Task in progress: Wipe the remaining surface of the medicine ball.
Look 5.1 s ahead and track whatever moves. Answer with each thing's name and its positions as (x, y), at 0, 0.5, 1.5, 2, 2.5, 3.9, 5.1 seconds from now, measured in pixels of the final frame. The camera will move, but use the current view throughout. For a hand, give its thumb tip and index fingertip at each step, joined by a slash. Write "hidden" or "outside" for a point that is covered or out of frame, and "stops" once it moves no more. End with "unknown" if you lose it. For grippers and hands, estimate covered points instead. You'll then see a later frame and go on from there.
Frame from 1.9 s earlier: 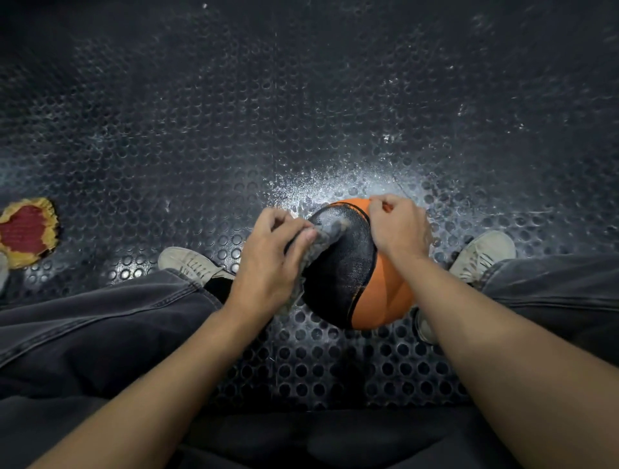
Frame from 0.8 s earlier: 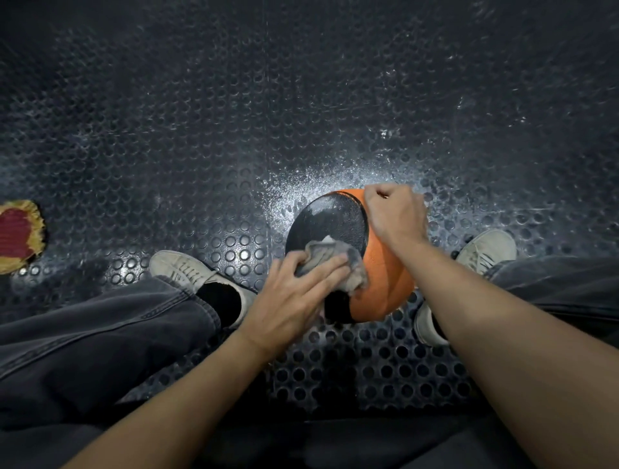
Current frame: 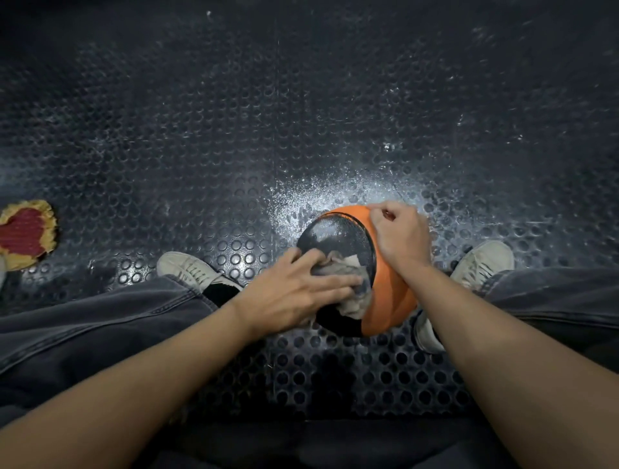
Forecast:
orange and black medicine ball: (358, 271) (360, 275) (360, 287) (359, 289) (358, 287) (360, 300) (355, 296)
gray cleaning cloth: (345, 281) (318, 258) (352, 263) (353, 255) (359, 308) (315, 281) (336, 289)
left hand: (328, 302)/(353, 284) (306, 249)/(327, 229) (352, 235)/(356, 237) (352, 249)/(353, 250) (348, 334)/(367, 325) (318, 262)/(323, 262) (330, 277)/(334, 279)
right hand: (376, 204)/(367, 208) (387, 211)/(375, 212) (376, 231)/(364, 224) (384, 222)/(368, 218) (388, 219)/(370, 221) (379, 227)/(369, 242) (385, 231)/(378, 235)

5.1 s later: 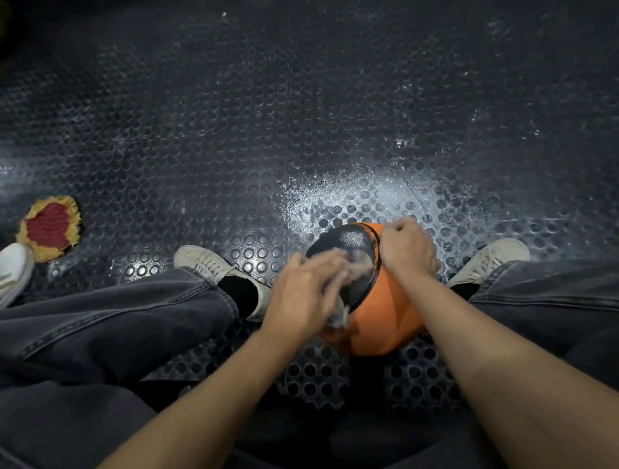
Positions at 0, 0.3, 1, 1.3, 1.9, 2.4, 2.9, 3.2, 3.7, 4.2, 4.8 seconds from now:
orange and black medicine ball: (366, 289) (368, 289) (372, 293) (368, 294) (365, 299) (366, 300) (369, 300) (365, 303) (370, 300) (367, 301) (357, 304)
gray cleaning cloth: (347, 280) (361, 277) (350, 274) (346, 273) (326, 260) (335, 276) (347, 298) (286, 257) (315, 302) (323, 306) (307, 289)
left hand: (342, 269)/(346, 271) (362, 271)/(368, 270) (345, 263)/(349, 268) (348, 257)/(353, 260) (325, 237)/(321, 258) (337, 254)/(338, 265) (348, 295)/(355, 287) (288, 238)/(271, 238) (326, 262)/(336, 257) (342, 262)/(340, 271) (334, 244)/(335, 247)
right hand: (396, 225)/(390, 229) (398, 221)/(392, 230) (388, 221)/(387, 237) (383, 223)/(383, 236) (373, 226)/(374, 240) (373, 227)/(372, 242) (376, 226)/(376, 241) (362, 230)/(362, 243) (370, 225)/(370, 241) (373, 226)/(372, 241) (366, 231)/(361, 243)

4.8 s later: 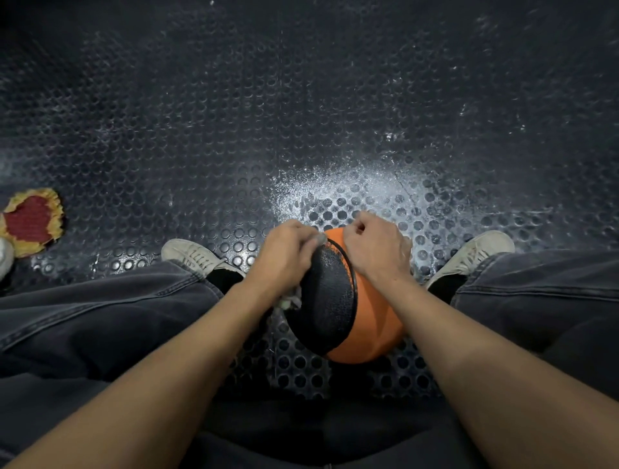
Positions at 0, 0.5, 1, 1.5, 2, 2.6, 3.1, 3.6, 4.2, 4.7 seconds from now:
orange and black medicine ball: (346, 295) (348, 295) (350, 293) (344, 291) (346, 292) (349, 293) (349, 295) (351, 291) (336, 293) (344, 279)
gray cleaning cloth: (297, 280) (318, 262) (340, 243) (304, 280) (330, 255) (345, 256) (327, 243) (323, 237) (275, 275) (306, 243)
left hand: (323, 235)/(325, 238) (345, 278)/(352, 273) (339, 243)/(342, 242) (332, 219)/(328, 228) (362, 249)/(350, 237) (343, 285)/(359, 262) (318, 251)/(321, 235) (313, 233)/(317, 229) (279, 247)/(288, 240) (311, 235)/(310, 220)
right hand: (355, 222)/(351, 235) (373, 222)/(361, 230) (372, 226)/(352, 223) (376, 229)/(361, 225) (375, 224)/(362, 224) (385, 224)/(369, 230) (380, 232)/(364, 234) (400, 233)/(388, 238) (377, 240)/(370, 263) (376, 220)/(372, 213)

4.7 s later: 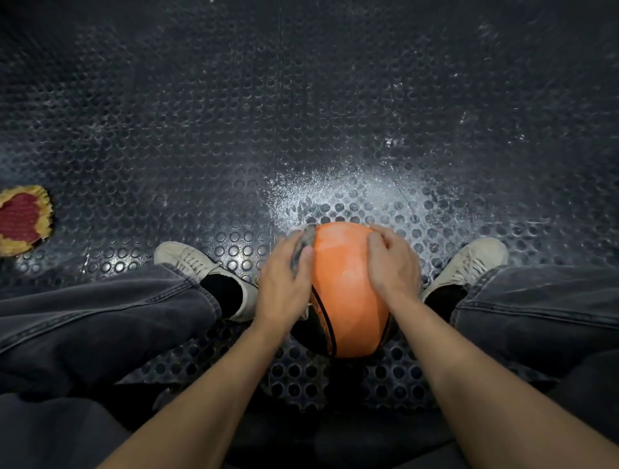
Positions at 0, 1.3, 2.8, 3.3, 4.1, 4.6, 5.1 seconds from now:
gray cleaning cloth: (304, 251) (285, 282) (298, 254) (323, 242) (301, 260) (300, 260) (323, 275)
left hand: (309, 243)/(308, 228) (285, 254)/(292, 250) (309, 253)/(319, 247) (329, 243)/(341, 234) (328, 224)/(332, 222) (331, 223)/(340, 220) (325, 290)/(337, 278)
right hand: (375, 229)/(372, 221) (368, 229)/(369, 230) (357, 234)/(352, 223) (363, 226)/(360, 219) (349, 226)/(340, 217) (361, 222)/(352, 219) (360, 212)/(352, 222)

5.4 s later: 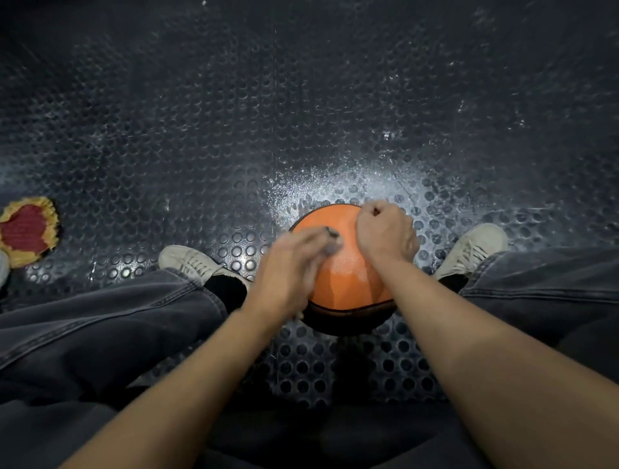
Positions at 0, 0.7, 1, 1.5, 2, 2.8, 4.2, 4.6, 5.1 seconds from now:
orange and black medicine ball: (348, 270) (346, 266) (341, 265) (340, 262) (343, 267) (344, 283) (336, 289) (339, 289) (340, 284)
gray cleaning cloth: (327, 242) (328, 225) (332, 215) (324, 242) (307, 252) (331, 255) (313, 281) (318, 262) (295, 239)
left hand: (329, 247)/(339, 240) (331, 233)/(344, 229) (331, 212)/(341, 213) (327, 260)/(339, 248) (307, 265)/(314, 248) (325, 259)/(337, 260) (324, 294)/(338, 290) (322, 277)/(335, 271) (294, 246)/(303, 235)
right hand: (374, 206)/(362, 221) (374, 200)/(360, 211) (364, 199)/(353, 211) (373, 198)/(362, 209) (371, 202)/(365, 220) (355, 216)/(348, 223) (383, 244)/(380, 230) (379, 239)/(374, 226) (367, 222)/(354, 234)

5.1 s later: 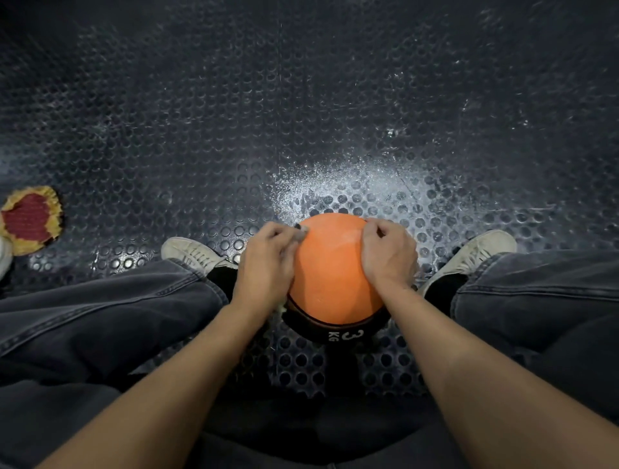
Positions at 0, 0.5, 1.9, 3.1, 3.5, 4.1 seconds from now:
orange and black medicine ball: (341, 278) (342, 284) (344, 290) (358, 275) (348, 279) (348, 281)
gray cleaning cloth: (298, 232) (356, 230) (329, 269) (334, 256) (306, 246) (323, 272)
left hand: (298, 239)/(306, 229) (352, 220)/(356, 226) (329, 277)/(340, 275) (330, 259)/(341, 256) (308, 242)/(319, 236) (320, 281)/(332, 274)
right hand: (370, 218)/(356, 230) (375, 228)/(370, 215) (367, 225)/(360, 224) (388, 212)/(381, 216) (366, 219)/(365, 217) (379, 222)/(378, 222)

